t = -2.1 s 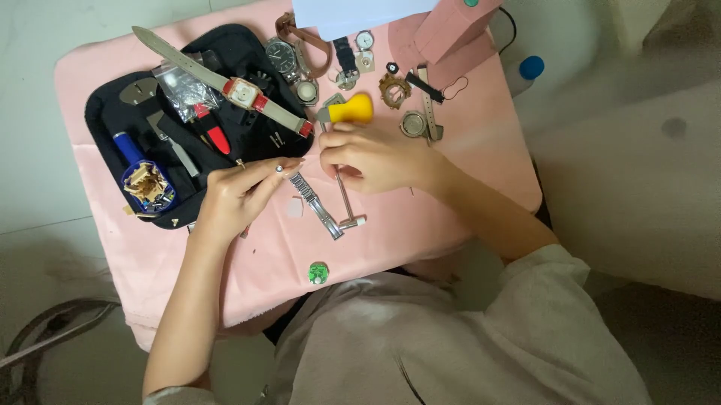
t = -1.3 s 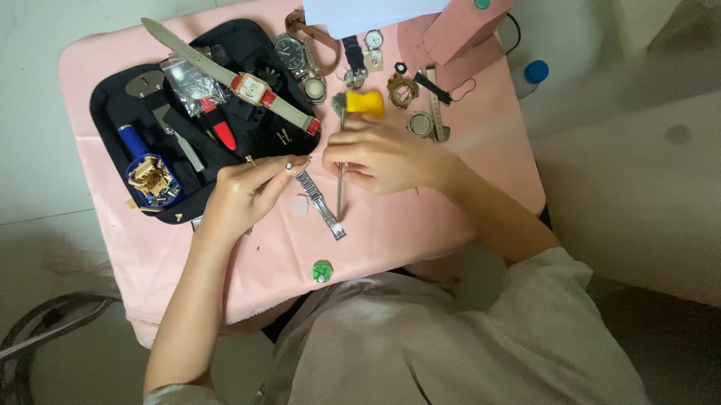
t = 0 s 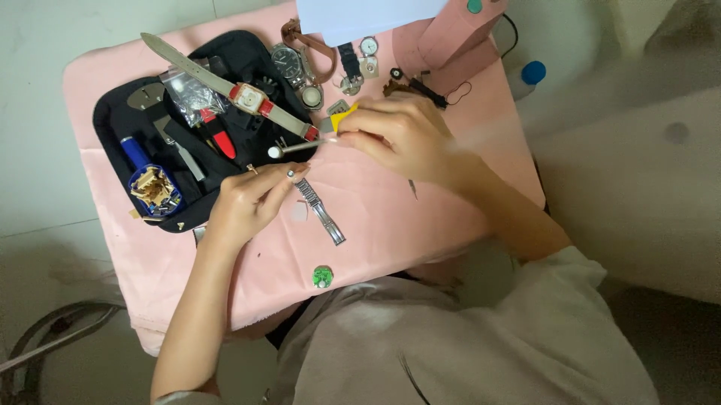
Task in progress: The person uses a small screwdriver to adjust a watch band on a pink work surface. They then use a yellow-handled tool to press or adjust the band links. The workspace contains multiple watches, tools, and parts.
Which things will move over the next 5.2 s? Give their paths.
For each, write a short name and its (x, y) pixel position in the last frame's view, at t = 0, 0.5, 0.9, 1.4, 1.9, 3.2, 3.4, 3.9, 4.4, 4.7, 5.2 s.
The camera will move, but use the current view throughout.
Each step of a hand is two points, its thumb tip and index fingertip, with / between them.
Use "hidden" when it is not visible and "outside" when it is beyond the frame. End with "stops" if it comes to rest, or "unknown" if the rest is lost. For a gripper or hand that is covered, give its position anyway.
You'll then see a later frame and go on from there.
small watchmaker's hammer: (327, 141) (338, 163) (343, 171) (347, 171) (350, 182) (354, 164) (355, 166) (348, 174) stops
right hand: (338, 132)/(345, 135) (353, 156)/(345, 158) (356, 167)/(351, 167) (358, 169)/(355, 169) (361, 179)/(356, 175) (365, 170)/(358, 166) (364, 169)/(357, 165) (360, 175)/(352, 175) (365, 179)/(358, 176) (366, 179)/(359, 171) (359, 178)/(353, 178)

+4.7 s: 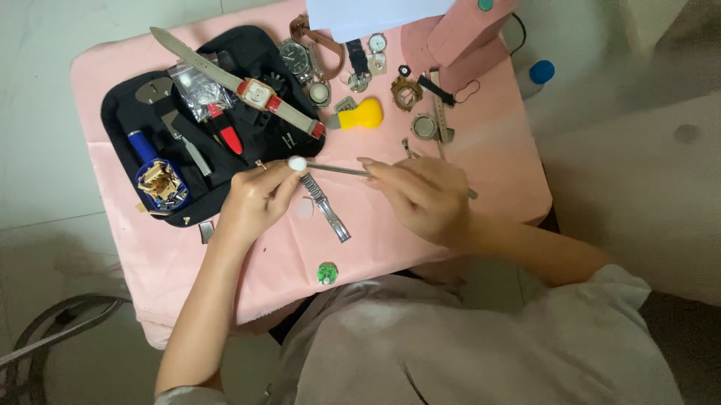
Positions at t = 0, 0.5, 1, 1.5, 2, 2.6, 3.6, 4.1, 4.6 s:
small watchmaker's hammer: (359, 173) (355, 173) (359, 176) (355, 183) (352, 183) (350, 188) (363, 176) (369, 183) hidden
left hand: (298, 173)/(300, 176) (304, 169)/(307, 176) (300, 171)/(304, 174) (298, 171)/(301, 176) (299, 171)/(304, 173) (302, 170)/(307, 168) (300, 168)/(307, 166) (300, 161)/(307, 160) (292, 169)/(294, 171)
right hand: (372, 177)/(365, 168) (365, 175)/(359, 176) (371, 180)/(362, 172) (361, 187)/(351, 176) (365, 189)/(353, 178) (363, 192)/(352, 183) (370, 185)/(367, 179) (351, 187)/(370, 175) (280, 166)/(270, 160)

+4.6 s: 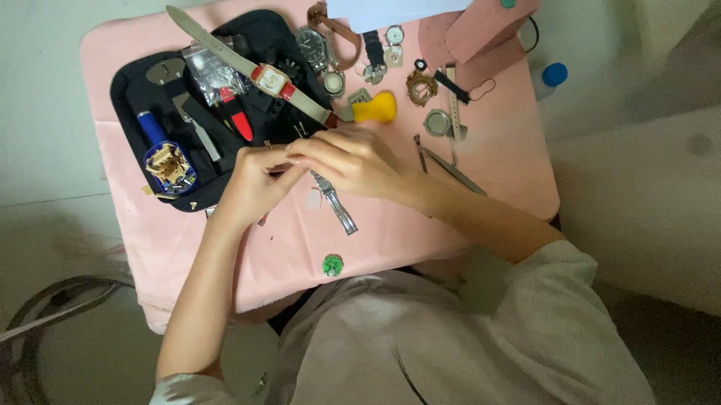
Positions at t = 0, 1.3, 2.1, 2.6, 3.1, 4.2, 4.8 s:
left hand: (304, 160)/(307, 162) (296, 172)/(300, 160) (298, 176)/(300, 159) (297, 177)/(300, 159) (296, 169)/(302, 157) (297, 172)/(298, 154) (296, 175)/(299, 155)
right hand: (296, 156)/(287, 149) (311, 164)/(310, 168) (319, 167)/(325, 168) (326, 153)/(332, 159) (324, 154)/(327, 155) (313, 155)/(304, 154) (316, 163)/(306, 160)

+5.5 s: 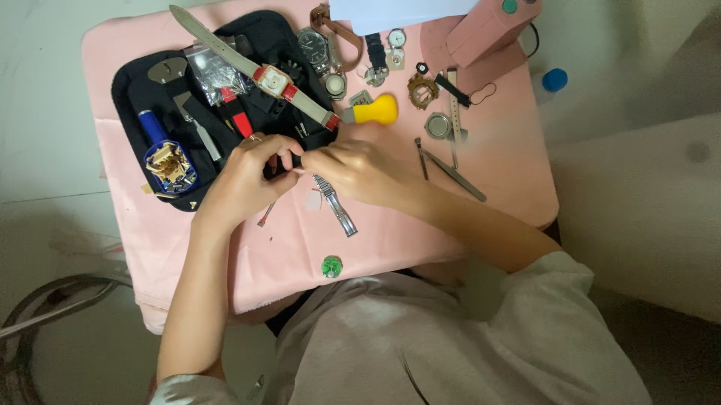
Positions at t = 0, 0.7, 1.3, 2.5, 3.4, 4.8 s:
left hand: (296, 176)/(300, 156) (308, 180)/(291, 142) (325, 173)/(230, 93) (323, 167)/(237, 93) (317, 185)/(291, 162) (322, 159)/(312, 164)
right hand: (308, 169)/(303, 166) (316, 162)/(314, 161) (321, 160)/(310, 154) (314, 156)/(315, 166) (271, 187)/(304, 155) (399, 187)/(405, 185)

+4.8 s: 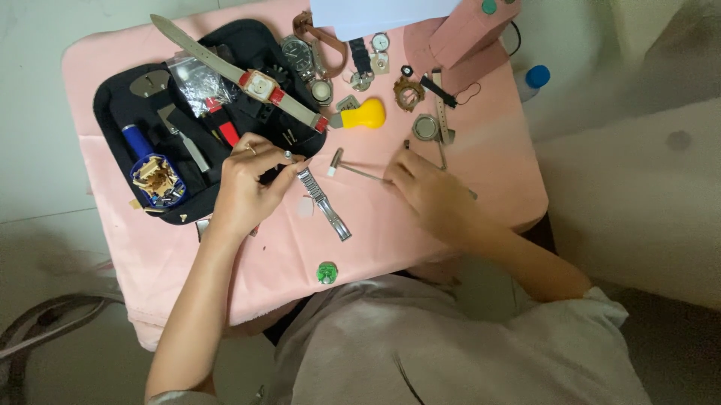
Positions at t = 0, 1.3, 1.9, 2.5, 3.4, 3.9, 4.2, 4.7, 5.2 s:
small watchmaker's hammer: (381, 178) (340, 158) (344, 166) (339, 166) (343, 163) (340, 169) stops
right hand: (385, 186)/(390, 184) (370, 162)/(356, 153) (375, 165)/(360, 161) (370, 169)/(351, 160) (374, 170)/(358, 161) (363, 174)/(348, 165) (366, 174)/(353, 166) stops

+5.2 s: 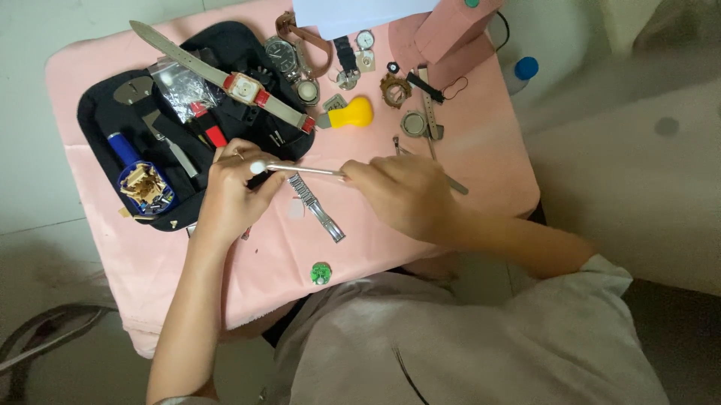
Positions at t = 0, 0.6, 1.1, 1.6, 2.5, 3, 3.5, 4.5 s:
small watchmaker's hammer: (327, 172) (379, 169) (375, 182) hidden hidden hidden (373, 184) (373, 184)
silver metal watch band: (317, 208) (317, 208) (317, 208) (312, 207) (311, 211) (310, 211) (315, 210) (296, 149)
left hand: (292, 172)/(290, 170) (292, 171)/(289, 169) (292, 165)/(288, 169) (288, 176)/(285, 172) (281, 197)/(282, 169) (283, 197)/(281, 171) (295, 172)/(287, 169) (276, 157)/(273, 151)
right hand: (351, 175)/(339, 172) (393, 179)/(391, 170) (369, 186)/(372, 174) (280, 167)/(271, 161) (296, 183)/(291, 177) (297, 179)/(293, 172) (311, 149)/(310, 147) (296, 156)/(293, 144)

